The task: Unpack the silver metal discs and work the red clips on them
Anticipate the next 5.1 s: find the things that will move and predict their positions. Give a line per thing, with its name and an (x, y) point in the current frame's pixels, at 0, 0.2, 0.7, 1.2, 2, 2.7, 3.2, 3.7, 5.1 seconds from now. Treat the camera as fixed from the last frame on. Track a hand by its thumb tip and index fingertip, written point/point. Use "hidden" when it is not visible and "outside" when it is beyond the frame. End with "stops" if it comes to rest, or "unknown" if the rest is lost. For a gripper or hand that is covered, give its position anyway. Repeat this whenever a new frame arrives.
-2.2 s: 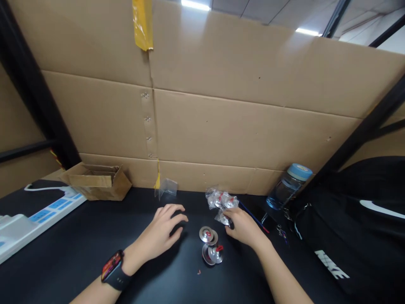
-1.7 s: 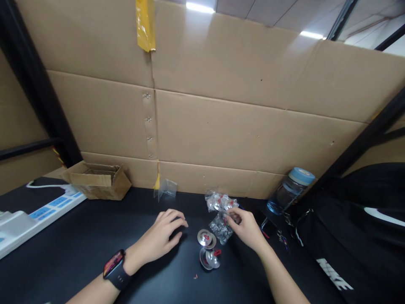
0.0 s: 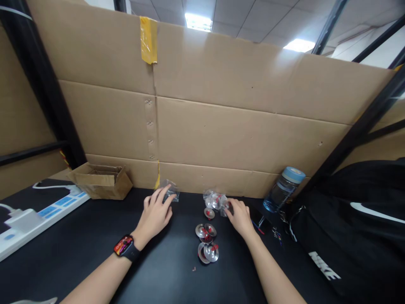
small clear plastic bag: (225, 207) (226, 206) (206, 229) (214, 220) (170, 189) (167, 192) (167, 192) (167, 192) hidden
silver metal disc: (209, 213) (209, 213) (209, 213) (209, 213) (209, 212) (198, 229) (196, 235) (208, 233) (241, 243)
silver metal disc with red clip: hidden (226, 209) (205, 227) (202, 230) (202, 230) hidden hidden hidden hidden
left hand: (168, 207)/(176, 196) (178, 215)/(186, 208) (201, 232)/(202, 224) (194, 234)/(199, 223) (166, 200)/(174, 196) (191, 224)/(197, 224) (195, 241)/(194, 238) (184, 233)/(186, 233) (195, 234)/(195, 235)
right hand: (229, 209)/(225, 202) (232, 203)/(228, 199) (211, 221)/(208, 217) (225, 211)/(220, 210) (218, 219)/(205, 212) (201, 231)/(199, 229) (197, 238)/(197, 232) (197, 251)/(199, 232) (199, 234)/(200, 236)

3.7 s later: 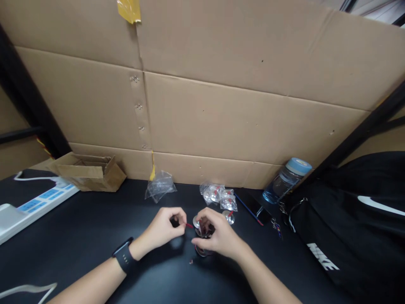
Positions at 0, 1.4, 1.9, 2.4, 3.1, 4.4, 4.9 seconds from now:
small clear plastic bag: (228, 200) (228, 200) (228, 200) (228, 200) (226, 201) (209, 217) (178, 198)
silver metal disc: (206, 228) (241, 239) hidden hidden hidden hidden hidden
silver metal disc: hidden (194, 226) (214, 222) (237, 231) stops
small red clip: hidden hidden (188, 223) (174, 216) (171, 230) hidden (170, 232)
silver metal disc with red clip: hidden hidden hidden (227, 201) (227, 201) (215, 234) (215, 234)
left hand: (181, 225)/(183, 226) (193, 228)/(192, 229) (180, 224)/(183, 226) (173, 220)/(171, 220) (170, 232)/(174, 232) (193, 228)/(198, 223) (163, 201)/(172, 198)
right hand: (194, 245)/(197, 226) (197, 230)/(197, 230) (211, 234)/(206, 217) (233, 222)/(229, 213) (232, 206)/(228, 198) (218, 210)/(216, 202) (218, 209)/(216, 205)

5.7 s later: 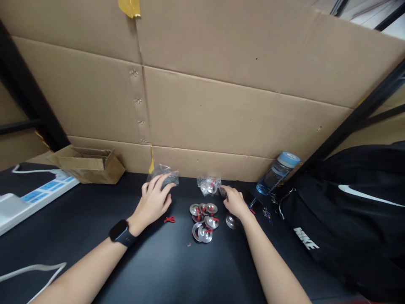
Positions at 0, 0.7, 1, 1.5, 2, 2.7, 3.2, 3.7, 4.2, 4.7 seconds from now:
small clear plastic bag: (222, 193) (193, 216) (202, 212) (202, 202) (189, 197) (172, 180) stops
small clear plastic bag: hidden hidden hidden hidden hidden (214, 186) (216, 188) (207, 215) (206, 212) (200, 214)
silver metal disc with red clip: hidden (197, 214) (206, 218) (204, 219) (204, 219) (204, 219) (204, 219) hidden hidden hidden
silver metal disc with red clip: hidden hidden hidden hidden hidden hidden (216, 189) (206, 217) (204, 206) (197, 224)
left hand: (168, 193)/(175, 185) (185, 213)/(189, 199) (188, 218)/(195, 208) (190, 211)/(193, 206) (176, 199)/(185, 195) (165, 192)/(172, 184) (178, 204)/(187, 197) (191, 231)/(199, 228) (194, 225)/(196, 215) (193, 212)/(193, 212)
right hand: (226, 198)/(220, 187) (200, 208)/(196, 206) (207, 205)/(203, 201) (214, 198)/(214, 190) (212, 199)/(209, 192) (216, 196)/(211, 187) (221, 190)/(217, 186) (208, 203)/(205, 199) (212, 199)/(211, 197) (207, 205)/(205, 204)

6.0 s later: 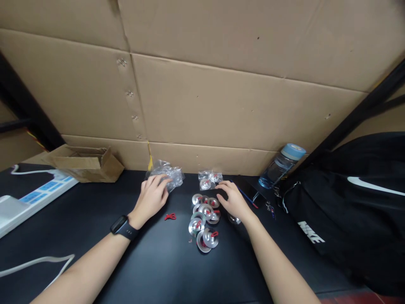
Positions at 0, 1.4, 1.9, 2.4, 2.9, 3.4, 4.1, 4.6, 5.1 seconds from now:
small clear plastic bag: (206, 182) (213, 187) (225, 187) (236, 202) (237, 205) (224, 193) (198, 209) (197, 216) (184, 210)
silver metal disc with red clip: (206, 183) hidden hidden (234, 202) (235, 205) stops
left hand: (166, 188)/(172, 181) (179, 199)/(182, 199) (174, 214)/(173, 217) (173, 216)/(174, 218) (174, 216)/(175, 217) (178, 216)/(182, 209) (194, 214)/(194, 197) (184, 217)/(199, 210) (181, 203)/(183, 203)
right hand: (219, 194)/(214, 189) (214, 189)/(208, 186) (224, 188)/(220, 185) (232, 198)/(236, 200) (236, 196)/(237, 202) (233, 185)/(233, 191) (200, 212)/(198, 201) (203, 207)/(202, 191) (200, 207)/(198, 200)

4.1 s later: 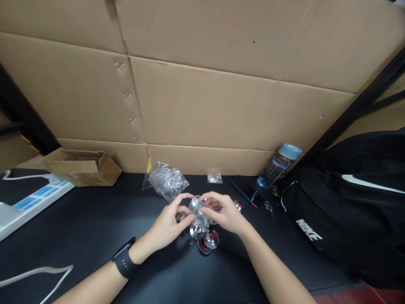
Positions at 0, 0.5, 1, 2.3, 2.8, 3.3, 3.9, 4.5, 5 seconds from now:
small clear plastic bag: (199, 210) (198, 217) (184, 211) (183, 192) stops
small clear plastic bag: (215, 177) (215, 177) (215, 177) (215, 177) (215, 177) (215, 177) (215, 181) (218, 189) (219, 189)
left hand: (195, 215)/(193, 198) (184, 218)/(199, 211) (181, 205)/(183, 205) (173, 193)/(176, 190) (176, 204)/(180, 201) (171, 216)/(173, 218) (172, 217)/(174, 221) stops
right hand: (201, 213)/(198, 202) (203, 208)/(202, 192) (200, 208)/(197, 201) (216, 194)/(214, 188) (231, 186)/(228, 182) (235, 218)/(226, 197) (218, 191)/(215, 180) (221, 193)/(218, 190) (224, 192)/(219, 190)

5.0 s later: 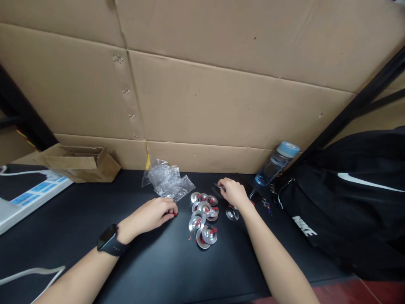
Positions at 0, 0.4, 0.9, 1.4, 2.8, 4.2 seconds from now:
small clear plastic bag: (218, 187) (218, 206) (212, 202) (200, 219) (212, 213) (212, 217)
left hand: (174, 213)/(176, 217) (174, 213)/(176, 216) (184, 212)/(190, 198) (189, 212)/(192, 209) (176, 200)/(178, 189) (160, 199)/(175, 191)
right hand: (223, 190)/(218, 187) (221, 194)/(219, 198) (220, 188)/(217, 187) (205, 198)/(204, 193) (212, 196)/(209, 194) (211, 197)/(208, 200)

